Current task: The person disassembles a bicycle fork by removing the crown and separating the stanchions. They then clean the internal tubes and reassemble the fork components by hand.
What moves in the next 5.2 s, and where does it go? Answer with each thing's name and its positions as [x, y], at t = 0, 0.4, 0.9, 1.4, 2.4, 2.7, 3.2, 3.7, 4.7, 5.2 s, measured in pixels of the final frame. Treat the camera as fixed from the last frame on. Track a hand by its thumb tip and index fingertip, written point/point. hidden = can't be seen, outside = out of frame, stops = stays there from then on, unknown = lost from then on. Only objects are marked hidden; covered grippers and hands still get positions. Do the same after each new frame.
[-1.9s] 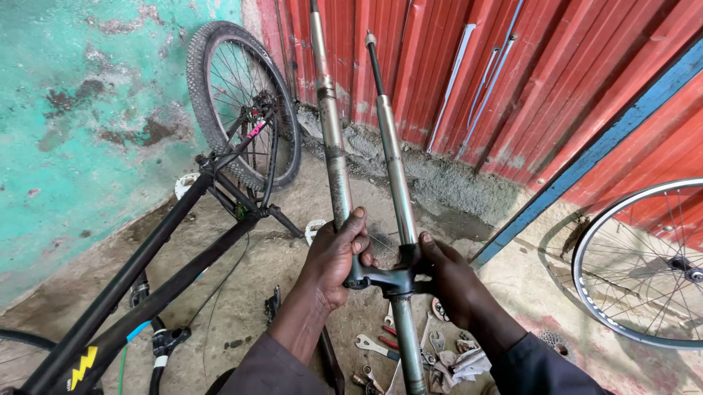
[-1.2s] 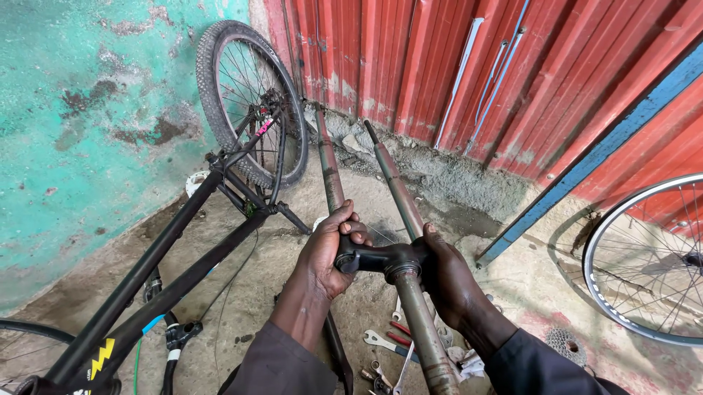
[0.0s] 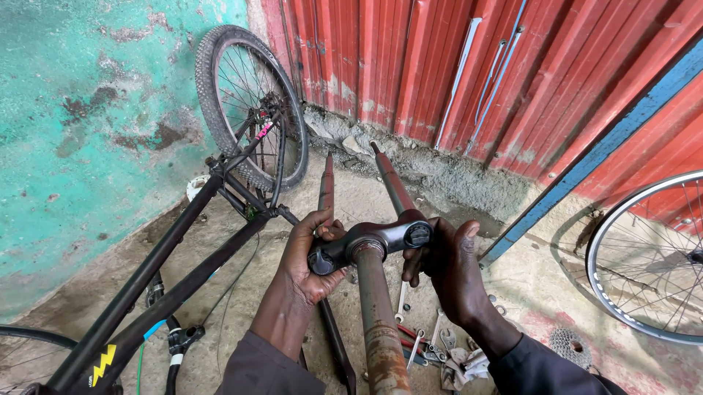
bicycle suspension fork upper with black crown: [369, 238] [373, 241] [405, 227] [414, 221] [417, 227] [373, 216] [385, 233] [395, 243] [374, 224] [390, 255]
left hand: [326, 208]/[333, 219] [331, 213]/[342, 227] [345, 206]/[380, 252] [402, 257]/[394, 246] [396, 244]/[382, 256] [356, 233]/[341, 244] [359, 240]/[345, 253] [363, 254]/[357, 261] [350, 240]/[334, 252] [358, 261]/[343, 266]
right hand: [485, 220]/[413, 232] [404, 256]/[428, 237] [442, 252]/[436, 226] [425, 238]/[436, 237] [411, 239]/[425, 231] [442, 241]/[444, 212] [429, 238]/[438, 243] [428, 241]/[438, 252] [437, 251]/[438, 227] [422, 306]/[431, 279]

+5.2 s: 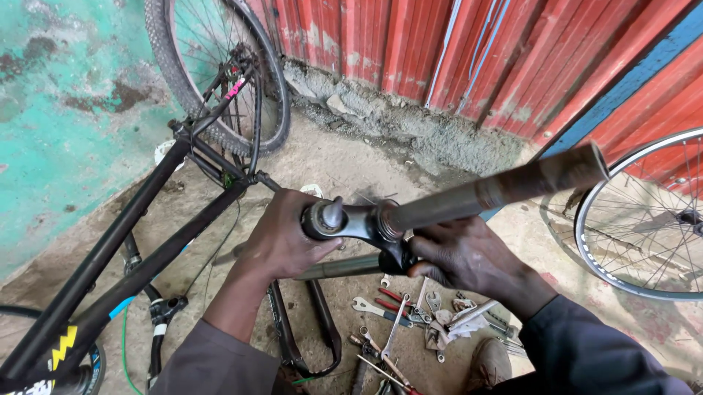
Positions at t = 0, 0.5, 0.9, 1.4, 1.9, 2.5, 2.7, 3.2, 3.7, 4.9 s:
bicycle suspension fork upper with black crown: [371, 223] [384, 244] [403, 225] [381, 195] [370, 196] [382, 210] [383, 212] [389, 219] [359, 197] [362, 214]
left hand: [337, 230]/[320, 237] [345, 247]/[339, 243] [375, 241]/[366, 238] [347, 207]/[338, 210] [340, 209]/[321, 221] [347, 218]/[336, 225] [352, 222]/[343, 230] [353, 227]/[351, 222] [329, 206]/[313, 222] [336, 222]/[338, 195]
right hand: [406, 277]/[416, 247] [405, 285]/[411, 271] [439, 221]/[425, 255] [434, 199]/[440, 244] [428, 237]/[443, 250] [425, 246]/[433, 239] [418, 222]/[434, 238] [407, 231]/[409, 252] [432, 225]/[429, 254] [387, 261]/[400, 243]

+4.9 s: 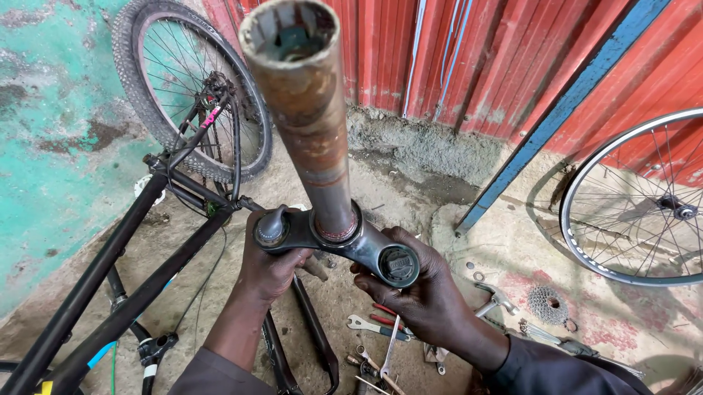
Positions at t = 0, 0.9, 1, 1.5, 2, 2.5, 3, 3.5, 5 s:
bicycle suspension fork upper with black crown: [335, 239] [355, 218] [350, 218] [311, 215] [301, 228] [338, 238] [388, 234] [412, 239] [412, 247]
left hand: [311, 249]/[311, 221] [355, 243]/[342, 244] [363, 250]/[353, 255] [320, 218]/[335, 234] [317, 228]/[330, 229] [295, 264]/[271, 250] [365, 261]/[363, 252] [381, 266]/[382, 259] [385, 261]/[382, 262]
right hand: [362, 285]/[373, 267] [357, 246]/[370, 240] [356, 241]/[366, 237] [324, 250]/[331, 240] [328, 262]/[339, 236] [375, 248]/[378, 228] [426, 244]/[431, 226] [449, 248]/[453, 237] [442, 264]/[452, 266]

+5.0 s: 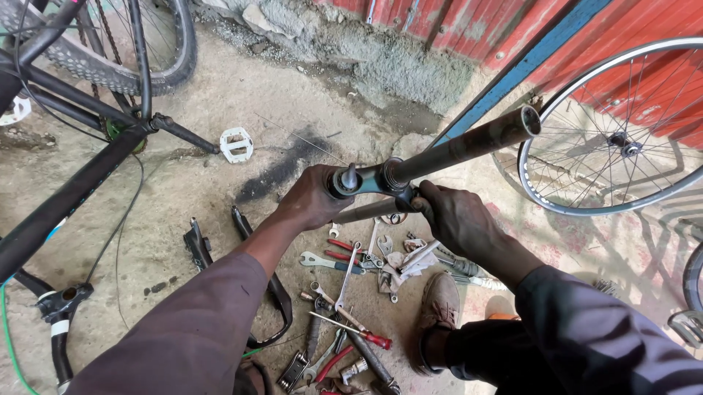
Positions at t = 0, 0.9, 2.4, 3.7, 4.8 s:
bicycle suspension fork upper with black crown: [380, 180] [386, 184] [347, 135] [258, 138] [330, 91]
left hand: [348, 197]/[344, 198] [358, 199]/[352, 200] [326, 161]/[311, 170] [241, 173]/[231, 149] [306, 141]/[291, 150]
right hand: [415, 201]/[424, 202] [419, 197]/[427, 209] [416, 148]/[412, 181] [343, 244]/[371, 142] [346, 146]/[383, 94]

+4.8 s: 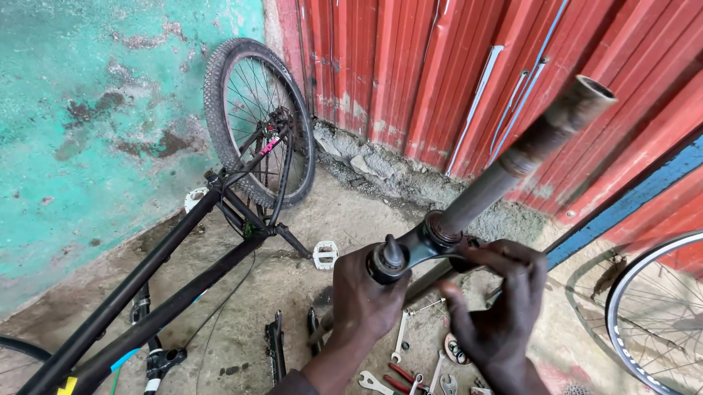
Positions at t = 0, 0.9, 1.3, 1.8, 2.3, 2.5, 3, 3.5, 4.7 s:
bicycle suspension fork upper with black crown: [431, 241] [452, 247] [459, 252] [457, 264] [444, 281] [445, 276] [445, 267] [452, 251] [448, 264]
left hand: [405, 269]/[394, 274] [429, 288]/[418, 264] [405, 284]/[410, 241] [410, 316]/[406, 267] [407, 337]/[399, 290] [404, 318]/[386, 293] [393, 295]/[371, 284] [378, 252]/[392, 258] [387, 262]/[414, 273]
right hand: [442, 282]/[469, 253] [488, 271]/[463, 255] [497, 271]/[474, 261] [491, 283]/[476, 276] [475, 287]/[470, 294] [471, 287]/[474, 296] [464, 286]/[474, 285] [477, 268]/[476, 276] [481, 272]/[480, 277]

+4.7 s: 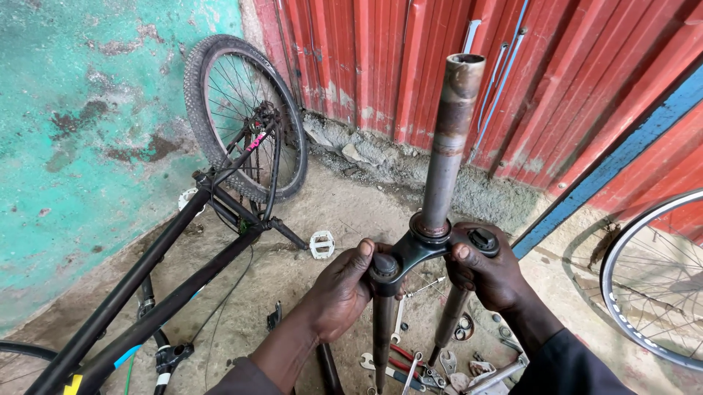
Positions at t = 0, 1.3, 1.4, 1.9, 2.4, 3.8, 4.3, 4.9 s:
bicycle suspension fork upper with black crown: [426, 244] [425, 265] [412, 274] [332, 260] [453, 348] [483, 359] outside [489, 364]
left hand: [366, 245]/[395, 254] [394, 309]/[362, 284] [401, 325]/[378, 267] [357, 282]/[344, 271] [394, 368]/[426, 355] [436, 345]/[445, 365] [459, 334]/[470, 357] [437, 338]/[461, 344]
right hand: [457, 249]/[459, 255] [450, 272]/[462, 275] [432, 287]/[442, 278] [440, 282]/[434, 299] [474, 328]/[455, 335] [528, 394]/[537, 366] outside unknown

